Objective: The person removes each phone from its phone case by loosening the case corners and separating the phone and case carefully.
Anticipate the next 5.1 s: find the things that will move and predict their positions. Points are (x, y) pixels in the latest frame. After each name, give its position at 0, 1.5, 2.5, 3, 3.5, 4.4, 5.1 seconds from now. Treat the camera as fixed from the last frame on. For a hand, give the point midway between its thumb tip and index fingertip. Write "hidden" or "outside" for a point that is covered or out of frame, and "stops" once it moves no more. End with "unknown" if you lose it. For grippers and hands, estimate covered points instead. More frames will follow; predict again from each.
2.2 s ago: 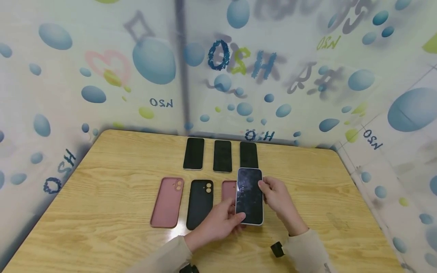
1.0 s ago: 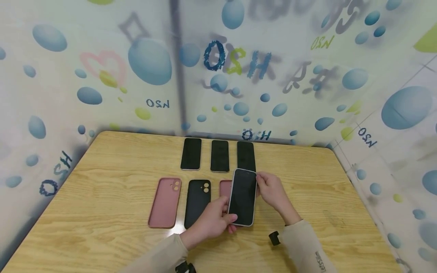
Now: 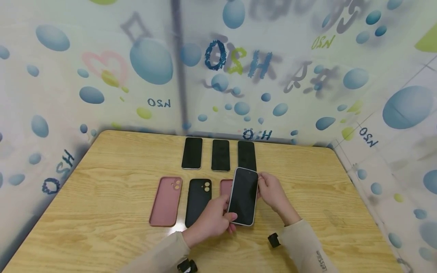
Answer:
black smartphone: (243, 196) (238, 187) (237, 183) (238, 183) (238, 183) (238, 185) (238, 187)
light blue phone case: (243, 197) (238, 187) stops
left hand: (234, 211) (229, 200) stops
right hand: (253, 179) (244, 187) (241, 198) (241, 198) (243, 197) (243, 202) (238, 201)

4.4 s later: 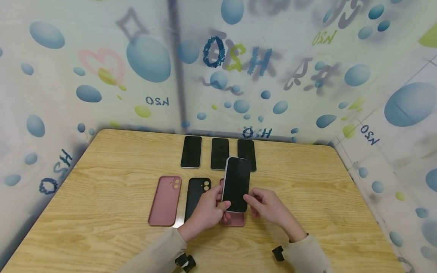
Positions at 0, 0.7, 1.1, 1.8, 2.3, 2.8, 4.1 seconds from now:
black smartphone: (237, 184) (237, 186) (238, 186) (246, 186) (253, 186) (261, 182) (280, 169)
light blue phone case: (236, 185) (237, 186) (238, 187) (238, 187) (240, 189) (245, 192) (254, 196)
left hand: (227, 197) (228, 199) (230, 199) (230, 202) (232, 204) (236, 207) (244, 212)
right hand: (243, 202) (238, 201) (242, 201) (251, 195) (259, 194) (268, 190) (286, 176)

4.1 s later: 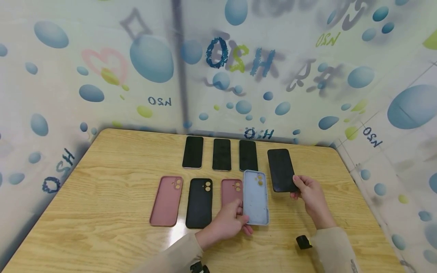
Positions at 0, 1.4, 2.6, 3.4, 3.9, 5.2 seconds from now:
black smartphone: (282, 171) (277, 165) (274, 159) stops
light blue phone case: (255, 197) (259, 199) (259, 201) (261, 203) (264, 204) (267, 205)
left hand: (246, 213) (249, 215) (249, 217) (251, 219) (256, 219) (259, 227)
right hand: (288, 178) (283, 172) (278, 169) (284, 168) (282, 164) (271, 170)

